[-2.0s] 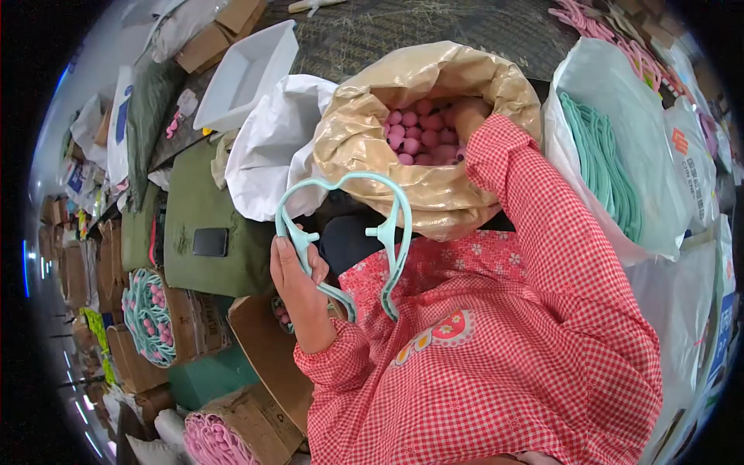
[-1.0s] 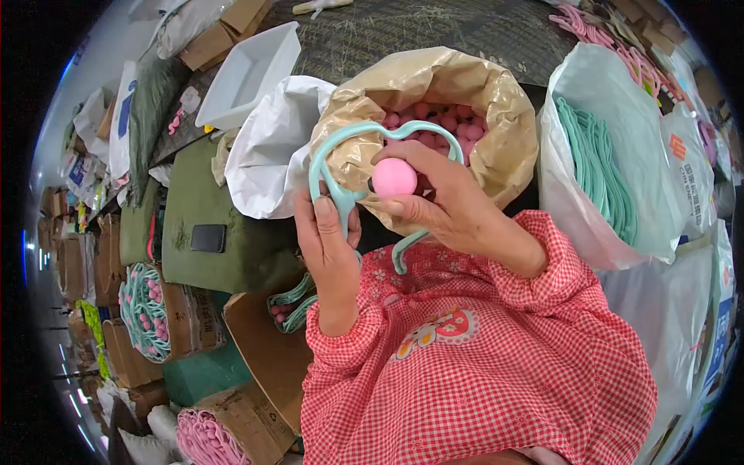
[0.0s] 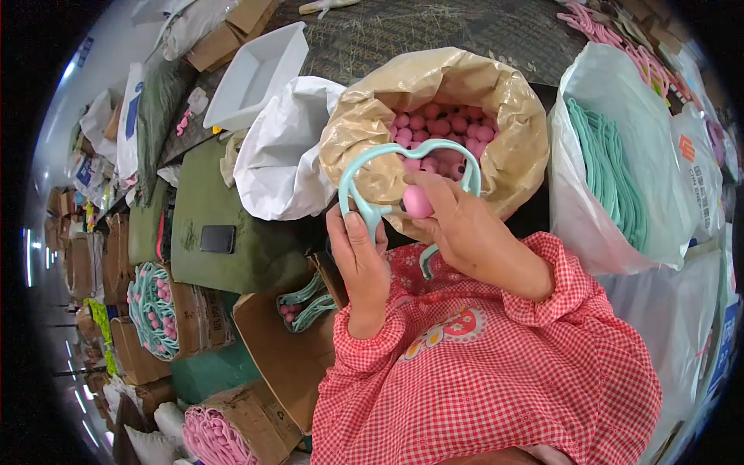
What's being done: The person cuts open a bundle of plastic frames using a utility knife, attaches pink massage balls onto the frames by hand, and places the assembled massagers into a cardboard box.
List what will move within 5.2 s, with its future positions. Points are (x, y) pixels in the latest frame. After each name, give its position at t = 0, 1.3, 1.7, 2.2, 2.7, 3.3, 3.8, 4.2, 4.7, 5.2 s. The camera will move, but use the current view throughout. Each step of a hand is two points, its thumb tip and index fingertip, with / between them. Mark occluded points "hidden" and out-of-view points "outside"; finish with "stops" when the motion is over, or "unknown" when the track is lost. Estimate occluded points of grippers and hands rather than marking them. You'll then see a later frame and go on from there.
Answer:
mint green plastic massager frame: (414, 153) (439, 169) (405, 150) (413, 155) (465, 111) (456, 91) (447, 95) (463, 112) (372, 132) (375, 141)
pink massage ball: (417, 201) hidden (401, 204) (405, 206) (451, 170) (443, 140) (471, 101) (492, 117) (370, 188) hidden
pink massage ball: hidden hidden hidden hidden hidden hidden hidden (400, 158) (325, 201) (417, 197)
left hand: (350, 212)/(363, 200) (390, 226)/(395, 225) (352, 210)/(368, 200) (364, 211)/(379, 201) (376, 170)/(391, 154) (440, 160)/(438, 149) (461, 185)/(463, 173) (406, 159)/(410, 145) (334, 213)/(313, 178) (423, 215)/(409, 176)
right hand: (419, 224)/(419, 180) (425, 229)/(424, 214) (421, 216)/(419, 182) (428, 220)/(430, 194) (539, 159)/(514, 169) (518, 138)/(495, 146) (509, 119)/(501, 103) (548, 118)/(534, 134) (447, 152)/(427, 160) (444, 169)/(433, 165)

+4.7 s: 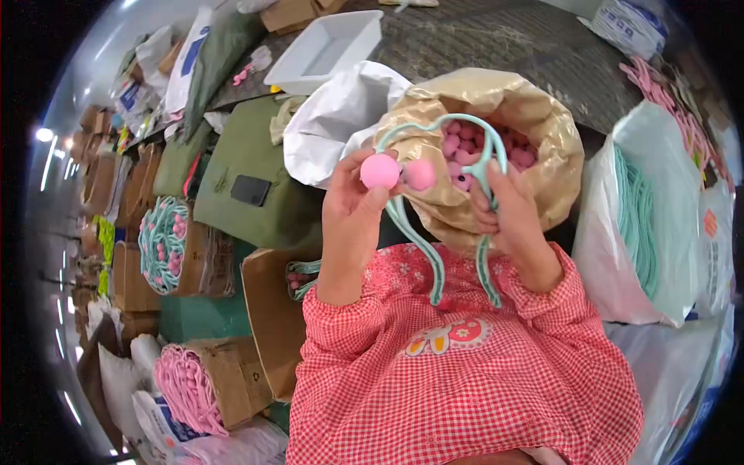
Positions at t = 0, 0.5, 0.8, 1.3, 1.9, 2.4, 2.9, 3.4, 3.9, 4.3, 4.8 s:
mint green plastic massager frame: (432, 127) (435, 135) (439, 140) (446, 156) (438, 174) (438, 168) (410, 177) (353, 196) (359, 166) (315, 194) (256, 326)
pink massage ball: (418, 174) hidden hidden hidden hidden hidden hidden hidden (357, 212) (318, 244) (256, 312)
pink massage ball: (379, 172) (460, 192) (464, 198) (451, 201) (452, 212) (465, 211) (441, 209) (414, 207) (388, 205) (348, 236) (262, 315)
left hand: (385, 184)/(373, 150) (460, 209)/(457, 171) (469, 207)/(476, 176) (460, 213)/(463, 183) (463, 227)/(464, 198) (463, 215)/(467, 187) (443, 225)/(437, 203) (392, 253)/(383, 237) (357, 246)/(313, 214) (265, 246)/(271, 229) (246, 297)/(239, 288)
right hand: (493, 161)/(474, 164) (488, 175)/(479, 169) (492, 182)/(481, 173) (490, 193)/(489, 194) (477, 192)/(473, 210) (492, 184)/(478, 205) (453, 206)/(455, 200) (406, 202)/(400, 220) (418, 182)/(410, 212) (398, 198)/(388, 222) (391, 273)/(395, 279)

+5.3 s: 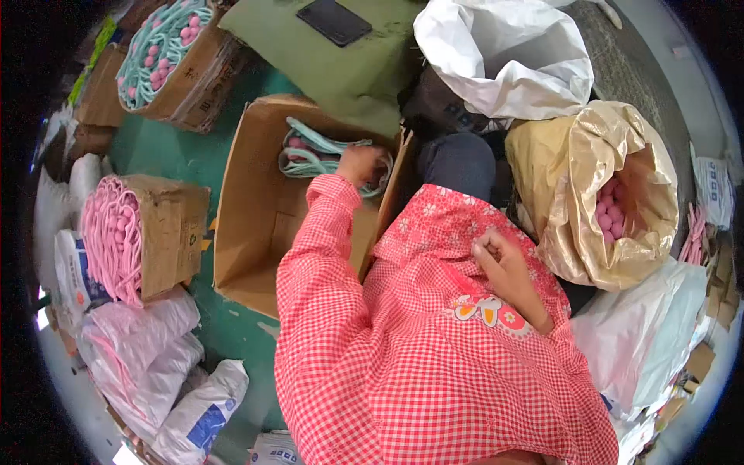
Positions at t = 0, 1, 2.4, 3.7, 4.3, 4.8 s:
mint green plastic massager frame: hidden hidden (661, 366) (677, 181) (669, 220) (653, 232)
pink massage ball: hidden hidden hidden (660, 267) (629, 250) (612, 250)
left hand: (375, 166)/(380, 156) (344, 159)/(347, 156) (628, 308)/(676, 296) (649, 207)/(634, 202) (645, 220)/(628, 226) (626, 229)/(612, 235)
right hand: (476, 248)/(477, 255) (667, 355)/(665, 355) (701, 327)/(700, 324) (646, 264)/(675, 253) (609, 258)/(647, 239) (610, 244)/(632, 239)

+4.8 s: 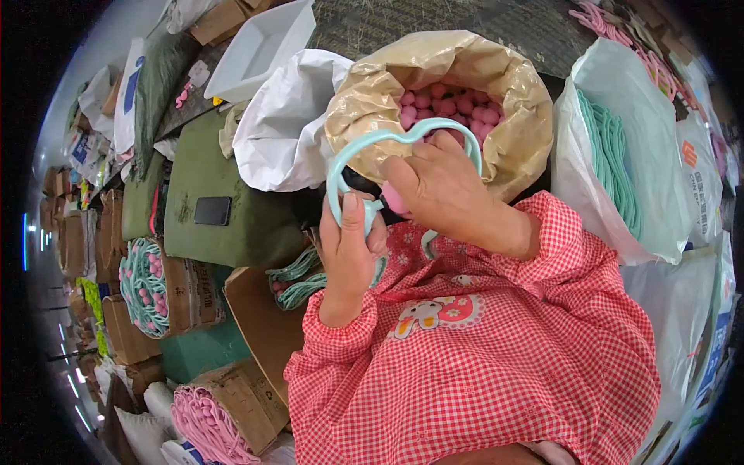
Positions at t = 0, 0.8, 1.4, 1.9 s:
mint green plastic massager frame: (407, 137) (409, 154) (359, 147) (362, 159)
pink massage ball: (395, 198) (397, 207) (363, 196) (364, 206)
left hand: (344, 194)/(364, 199) (371, 198)/(381, 203) (321, 201)/(343, 199) (325, 210)/(345, 206)
right hand: (397, 191)/(397, 170) (400, 204)/(395, 187) (392, 192)/(382, 173) (396, 231)/(398, 226)

